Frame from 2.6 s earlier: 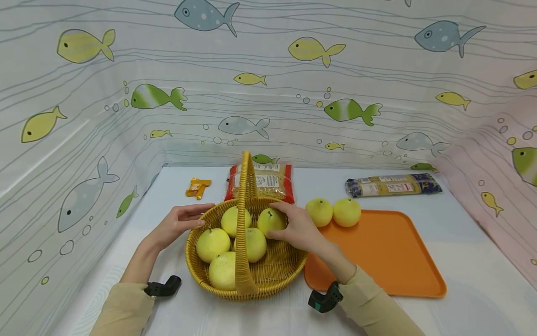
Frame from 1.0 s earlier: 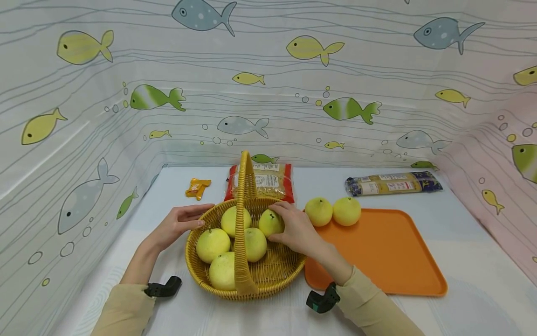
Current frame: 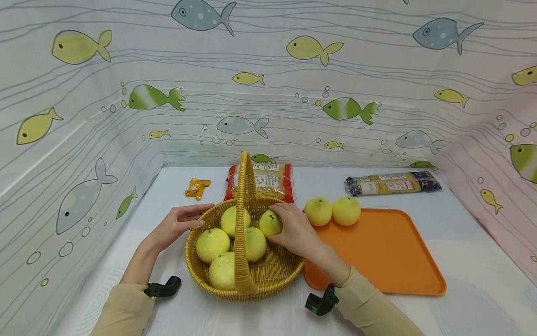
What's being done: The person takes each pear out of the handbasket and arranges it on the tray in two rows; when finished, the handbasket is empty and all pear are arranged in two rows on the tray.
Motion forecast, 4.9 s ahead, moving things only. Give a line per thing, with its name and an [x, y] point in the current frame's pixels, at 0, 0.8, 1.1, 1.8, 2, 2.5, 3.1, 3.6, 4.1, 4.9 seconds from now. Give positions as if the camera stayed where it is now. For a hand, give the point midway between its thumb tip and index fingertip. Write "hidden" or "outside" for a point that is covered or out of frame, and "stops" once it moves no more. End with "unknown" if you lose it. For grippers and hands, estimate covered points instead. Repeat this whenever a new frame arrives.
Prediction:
yellow-green pear: [270, 223] [270, 222] [270, 222] [272, 220] [272, 220] [272, 219] [274, 218] [274, 217] [278, 214] [291, 205]
right hand: [263, 224] [264, 223] [264, 222] [264, 220] [264, 219] [265, 218] [265, 217] [265, 214] [269, 210] [281, 203]

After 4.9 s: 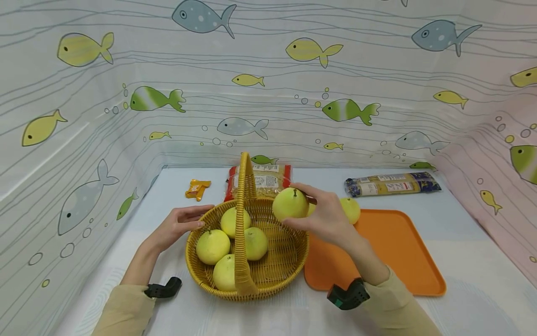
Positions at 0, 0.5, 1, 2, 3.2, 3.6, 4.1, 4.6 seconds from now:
yellow-green pear: [290, 206] [311, 195] [326, 187] [354, 181] [388, 185] [389, 187] [385, 196] [381, 206]
right hand: [281, 205] [302, 193] [319, 184] [351, 175] [386, 181] [387, 183] [380, 191] [374, 201]

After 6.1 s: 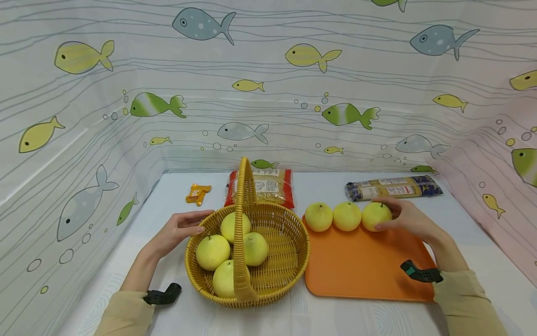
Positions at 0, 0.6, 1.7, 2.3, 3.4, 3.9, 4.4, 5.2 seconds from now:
right hand: [369, 213] [368, 214] [369, 212] [375, 201] [362, 188] [336, 196] [297, 209] [259, 225]

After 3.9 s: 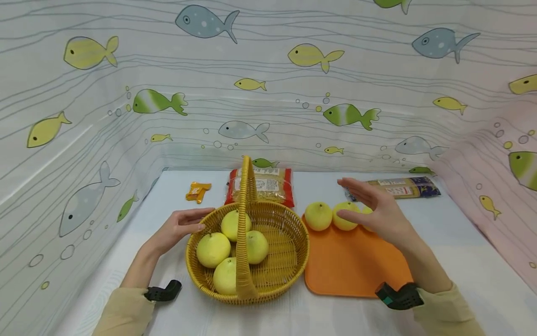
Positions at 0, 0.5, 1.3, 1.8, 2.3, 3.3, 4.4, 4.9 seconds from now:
right hand: [337, 196] [298, 208] [260, 223] [251, 232] [249, 236] [248, 244] stops

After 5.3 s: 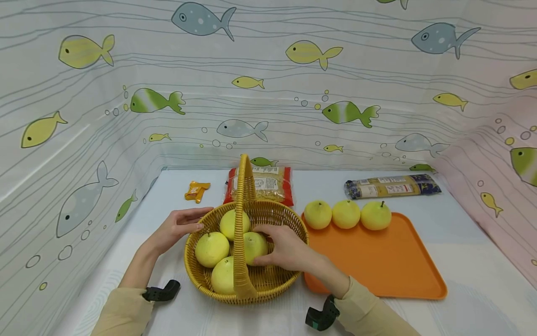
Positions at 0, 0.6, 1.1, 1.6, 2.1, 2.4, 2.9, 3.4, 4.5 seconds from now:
yellow-green pear: [253, 248] [254, 248] [254, 248] [254, 249] [255, 248] [254, 248] [254, 244] [260, 238] [277, 226]
right hand: [245, 249] [245, 250] [245, 251] [245, 251] [245, 251] [246, 250] [246, 245] [253, 239] [273, 225]

